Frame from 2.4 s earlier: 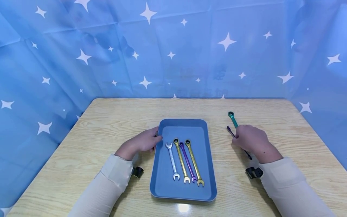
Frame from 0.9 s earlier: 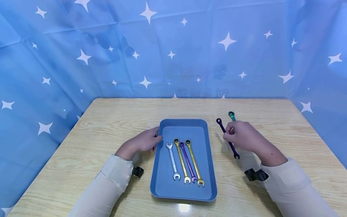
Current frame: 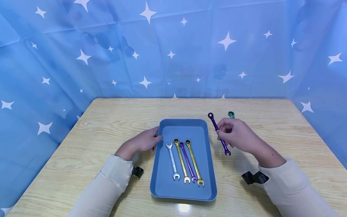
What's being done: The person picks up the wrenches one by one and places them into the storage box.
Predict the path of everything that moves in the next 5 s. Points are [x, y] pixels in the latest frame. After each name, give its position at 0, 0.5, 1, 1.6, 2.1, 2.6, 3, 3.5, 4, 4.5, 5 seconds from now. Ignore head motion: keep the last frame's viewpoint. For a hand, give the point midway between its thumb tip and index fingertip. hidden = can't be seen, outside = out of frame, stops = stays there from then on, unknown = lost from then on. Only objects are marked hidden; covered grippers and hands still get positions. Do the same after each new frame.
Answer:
dark purple ratchet wrench: [219, 134] [213, 135] [208, 138] [205, 143] [203, 149] [202, 154] [201, 159] [201, 161] [200, 162] [199, 163] [197, 165]
right hand: [222, 132] [217, 133] [213, 137] [207, 138] [206, 145] [205, 150] [203, 154] [201, 156] [201, 156] [200, 160] [200, 161]

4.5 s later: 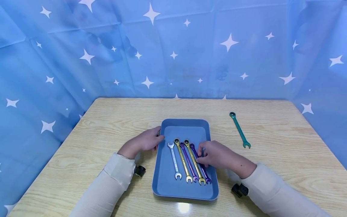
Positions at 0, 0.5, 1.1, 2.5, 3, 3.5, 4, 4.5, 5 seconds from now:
dark purple ratchet wrench: [200, 163] [199, 165] [194, 166] stops
right hand: [202, 159] [202, 160] [201, 161] [242, 128] [243, 130] [244, 133] [244, 135] stops

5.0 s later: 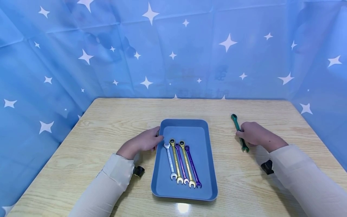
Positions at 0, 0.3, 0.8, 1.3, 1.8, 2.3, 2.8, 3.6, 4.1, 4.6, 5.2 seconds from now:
green ratchet wrench: [240, 133] [240, 133] [244, 133] [244, 133] [244, 133] [244, 133] [240, 132] [228, 137] [218, 142] [212, 145] [205, 149]
right hand: [245, 136] [245, 136] [247, 137] [248, 136] [246, 135] [247, 135] [245, 133] [232, 137] [219, 143] [212, 144] [208, 148]

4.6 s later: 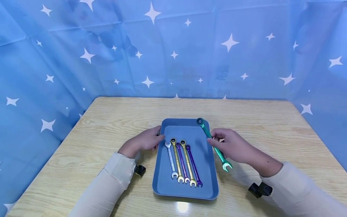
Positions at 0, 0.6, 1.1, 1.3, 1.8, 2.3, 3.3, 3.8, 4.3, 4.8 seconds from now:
green ratchet wrench: [214, 144] [207, 148] [204, 150] [203, 151] [202, 153] [201, 155] [201, 159] [200, 159] stops
right hand: [213, 143] [209, 147] [208, 150] [207, 151] [207, 153] [205, 155] [203, 158] stops

